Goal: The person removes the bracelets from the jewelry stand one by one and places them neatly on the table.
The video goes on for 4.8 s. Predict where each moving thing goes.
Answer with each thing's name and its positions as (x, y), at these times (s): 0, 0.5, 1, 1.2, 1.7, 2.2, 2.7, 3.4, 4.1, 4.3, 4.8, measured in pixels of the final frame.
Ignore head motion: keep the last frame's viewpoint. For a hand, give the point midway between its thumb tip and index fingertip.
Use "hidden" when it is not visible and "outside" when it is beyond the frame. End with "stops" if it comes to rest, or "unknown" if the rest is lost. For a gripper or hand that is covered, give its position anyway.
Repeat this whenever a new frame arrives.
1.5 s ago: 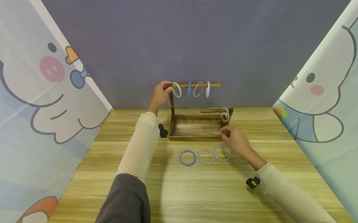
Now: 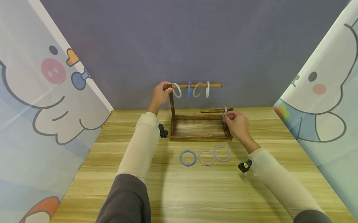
translucent gray-pink bracelet: (225, 115) (225, 114) (224, 113) (223, 113) (219, 112) (213, 113) (208, 113) (203, 113) (199, 115) (198, 116) (200, 121)
right hand: (227, 116) (226, 115) (226, 114) (224, 114) (220, 114) (214, 114) (209, 115) (203, 115) (199, 117) (199, 119) (201, 126)

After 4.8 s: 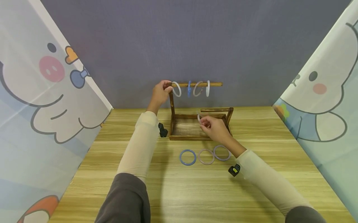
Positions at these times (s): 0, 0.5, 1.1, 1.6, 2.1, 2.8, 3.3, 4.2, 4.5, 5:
translucent gray-pink bracelet: (200, 121) (213, 127) (226, 137) (236, 146) (238, 150) stops
left hand: (170, 84) (170, 84) (170, 84) (171, 93) (172, 98) stops
right hand: (201, 125) (211, 133) (226, 144) (235, 151) (237, 156) (235, 158) (236, 158) (228, 140) (225, 135) (219, 124)

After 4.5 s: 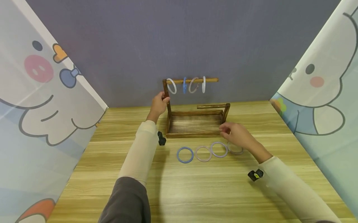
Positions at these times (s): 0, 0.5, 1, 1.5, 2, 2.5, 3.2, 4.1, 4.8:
right hand: (222, 132) (216, 121) (215, 114) (213, 112) (212, 105) (206, 95) (204, 86) (201, 82) (200, 81)

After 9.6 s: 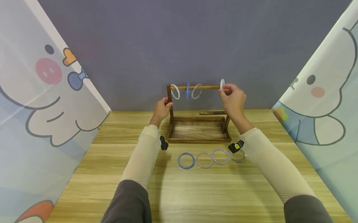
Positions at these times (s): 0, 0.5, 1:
white bracelet: (223, 87) (215, 94) (198, 120)
right hand: (222, 87) (214, 97) (199, 125)

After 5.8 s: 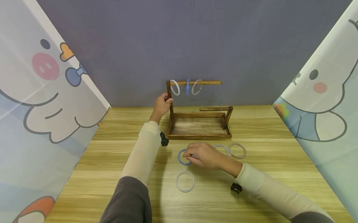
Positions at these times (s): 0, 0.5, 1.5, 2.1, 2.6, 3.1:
right hand: (184, 161) (187, 148) (192, 132) (194, 128) (194, 117) (194, 104)

